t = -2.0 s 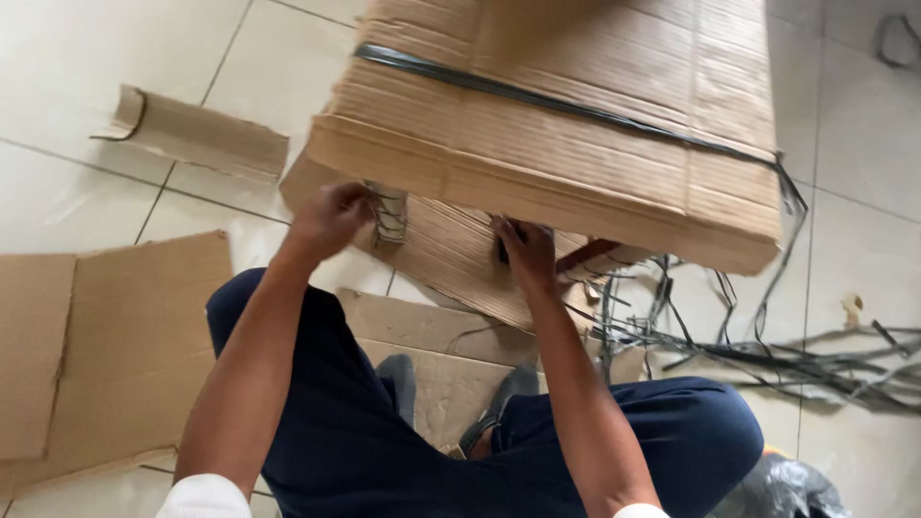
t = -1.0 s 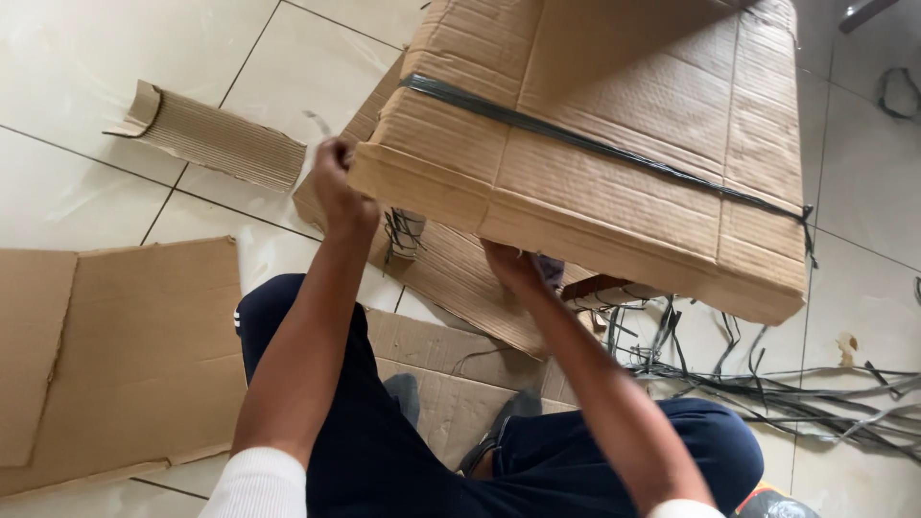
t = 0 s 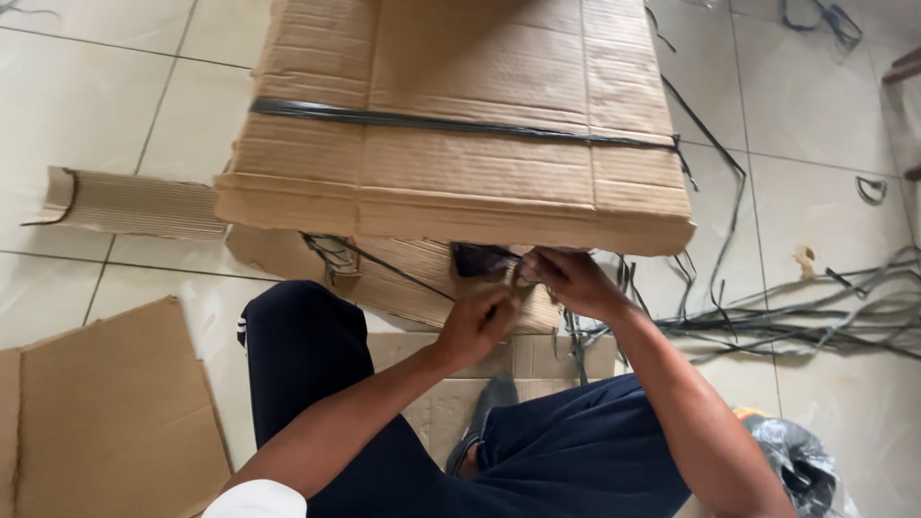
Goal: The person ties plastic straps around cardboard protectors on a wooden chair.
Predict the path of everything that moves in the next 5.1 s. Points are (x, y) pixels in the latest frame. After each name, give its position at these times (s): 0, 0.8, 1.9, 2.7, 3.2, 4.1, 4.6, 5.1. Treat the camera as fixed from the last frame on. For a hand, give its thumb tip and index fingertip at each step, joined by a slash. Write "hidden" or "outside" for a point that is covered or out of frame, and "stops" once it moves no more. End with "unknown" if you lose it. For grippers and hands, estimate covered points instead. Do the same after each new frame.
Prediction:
black plastic strap: (403, 275) (407, 284) (418, 271) (582, 203) (721, 145) (660, 103) (401, 40) (434, 58)
left hand: (516, 308)/(509, 316) (500, 249)/(499, 252) (470, 235)/(469, 230) (440, 242)/(435, 226) (351, 263)/(352, 259) outside (609, 56)/(604, 58) (674, 88)/(679, 79)
right hand: (532, 261)/(528, 268) (573, 262)/(564, 254) (623, 242)/(625, 231) (635, 189)/(612, 177) (701, 139)/(686, 136) (661, 103)/(659, 94) (663, 100)/(663, 89) (685, 91)/(675, 94)

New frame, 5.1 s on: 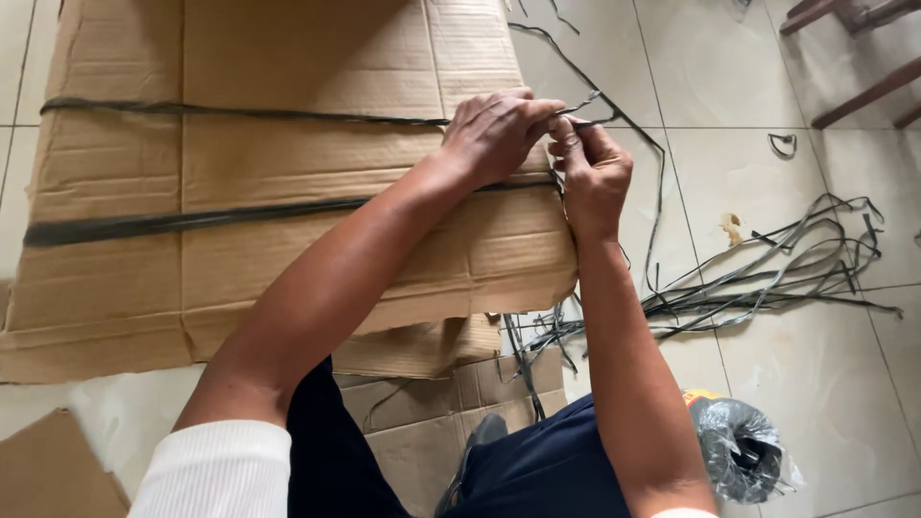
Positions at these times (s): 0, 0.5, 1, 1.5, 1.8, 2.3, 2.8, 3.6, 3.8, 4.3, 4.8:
black plastic strap: (259, 112) (242, 109) (295, 113) (307, 116) (240, 119) (270, 124) (280, 128) (274, 123) (273, 124) (271, 123) (277, 139)
left hand: (554, 117)/(560, 103) (510, 131)/(523, 96) (34, 125)/(29, 119) (25, 117)/(35, 80) (391, 100)/(410, 81) (527, 119)/(529, 113) (529, 102)/(523, 105) (519, 106)/(523, 94) (524, 114)/(527, 92) (538, 107)/(539, 99) (521, 105)/(504, 99)
right hand: (564, 122)/(556, 123) (573, 102)/(569, 108) (566, 97)/(564, 110) (591, 100)/(587, 108) (587, 98)/(583, 108) (574, 96)/(569, 108) (554, 109)/(556, 108) (539, 102)/(544, 115) (547, 95)/(539, 123) (551, 90)/(538, 112) (537, 127)/(548, 118)

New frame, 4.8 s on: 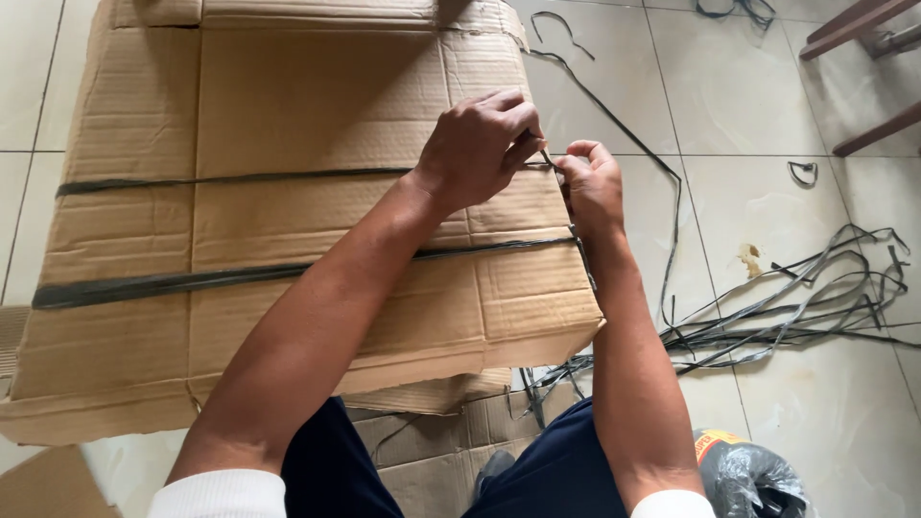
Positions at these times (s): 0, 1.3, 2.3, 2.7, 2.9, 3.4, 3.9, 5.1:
left hand: (545, 141)/(528, 135) (566, 132)/(551, 133) (547, 148)/(546, 144) (547, 149)/(542, 144) (546, 146)/(542, 142) (544, 141)/(544, 141) (551, 149)/(553, 145) (540, 151)/(535, 146)
right hand: (558, 155)/(569, 146) (577, 149)/(566, 156) (561, 148)/(554, 153) (560, 146)/(558, 148) (556, 154)/(554, 147) (555, 152)/(554, 150) (564, 150)/(550, 151) (561, 195)/(553, 204)

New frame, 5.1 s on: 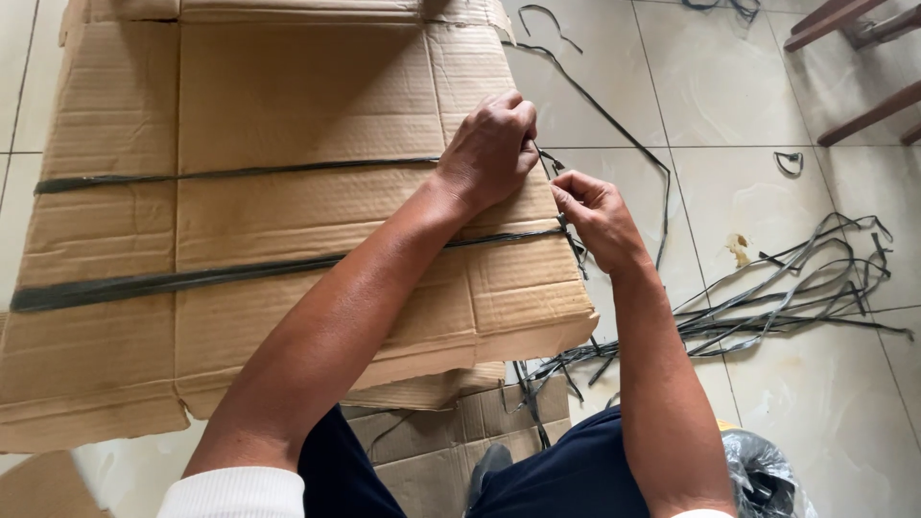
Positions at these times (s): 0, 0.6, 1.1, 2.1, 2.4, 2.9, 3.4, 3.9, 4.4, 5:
black plastic strap: (291, 168) (288, 169) (252, 157) stops
black plastic strap: hidden hidden hidden hidden hidden hidden hidden hidden (678, 304) (647, 339)
left hand: (529, 143)/(523, 138) (532, 153)/(540, 138) (553, 173)/(551, 159) (489, 428)/(487, 412) (486, 417)/(485, 404) (485, 411)/(483, 398) (485, 409)/(482, 395) (486, 408)/(482, 394) (481, 413)/(478, 397) (481, 385)/(478, 372)
right hand: (550, 187)/(543, 196) (551, 198)/(537, 199) (570, 284)/(570, 276) (521, 382)/(520, 366) (515, 388)/(511, 372) (495, 409)/(498, 400) (533, 365)/(543, 350) (530, 351)/(529, 344) (595, 321)/(603, 315) (553, 332)/(554, 326)

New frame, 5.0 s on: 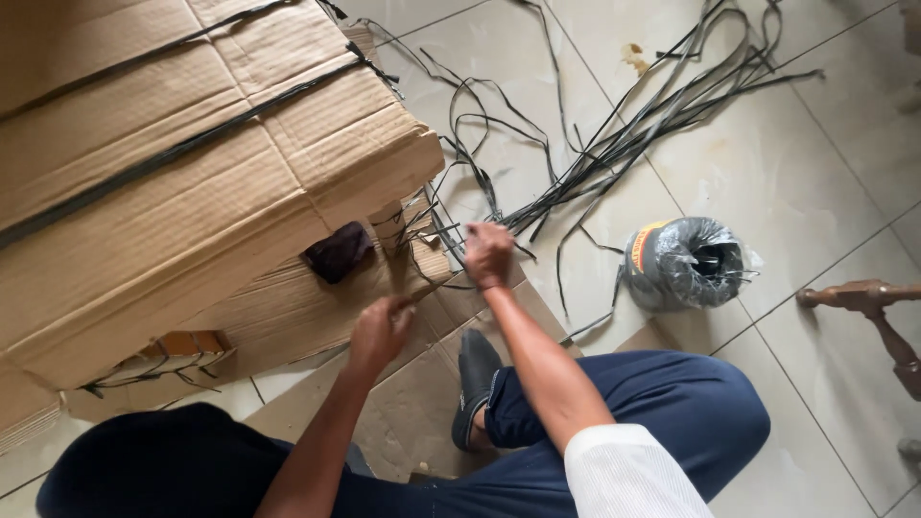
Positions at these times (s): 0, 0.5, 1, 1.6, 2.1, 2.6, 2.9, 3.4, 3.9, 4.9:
black plastic strap: (554, 201) (441, 216) (432, 309) (360, 353) (361, 344) (382, 321) (291, 353) (23, 440) (183, 389) (149, 358)
left hand: (411, 309)/(407, 299) (326, 278)/(329, 270) (275, 275)/(299, 272) (141, 363)/(154, 346) outside outside/(15, 306) outside (62, 457)/(88, 471) (314, 363)/(317, 369) (253, 276)/(260, 280)
right hand: (470, 234)/(468, 227) (339, 315)/(331, 307) (334, 323)/(326, 313) (225, 332)/(222, 327) (173, 309)/(187, 300) (164, 299)/(176, 281) (208, 300)/(211, 273) (321, 261)/(319, 259) (324, 266)/(321, 253) (328, 270)/(323, 266)

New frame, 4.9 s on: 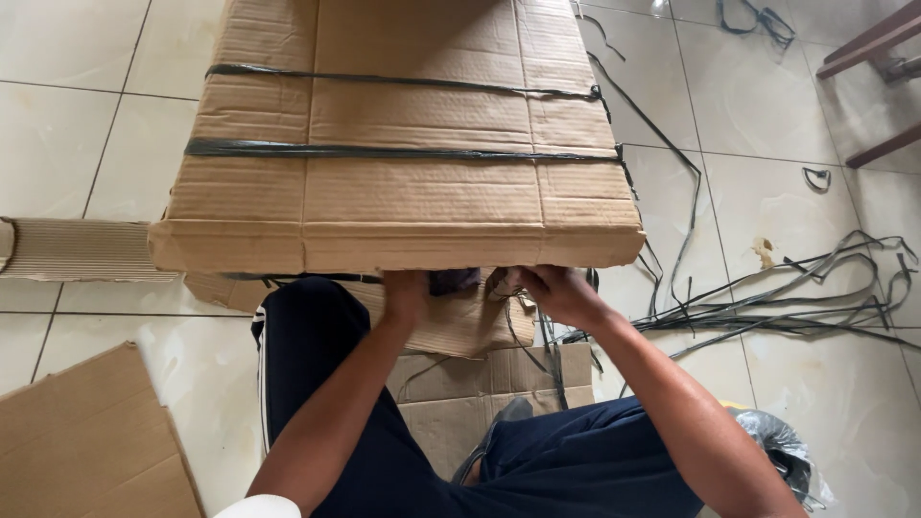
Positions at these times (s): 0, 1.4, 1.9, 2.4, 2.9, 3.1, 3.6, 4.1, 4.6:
black plastic strap: (331, 276) (510, 331) (506, 345) (644, 169) (225, 337) (127, 207) (557, 1) (347, 22) (384, 36)
left hand: (415, 253)/(415, 258) (448, 247)/(452, 244) (440, 249)/(447, 246) (350, 307)/(348, 296) (147, 274)/(142, 269) (64, 149)/(75, 160) outside (513, 20)/(506, 17) (567, 31)/(561, 30)
right hand: (516, 278)/(511, 273) (574, 223)/(566, 215) (584, 198)/(567, 195) (616, 181)/(609, 176) (634, 105)/(632, 112) (618, 59)/(618, 66) (564, 30)/(570, 33) (572, 22)/(576, 20) (577, 22)/(578, 28)

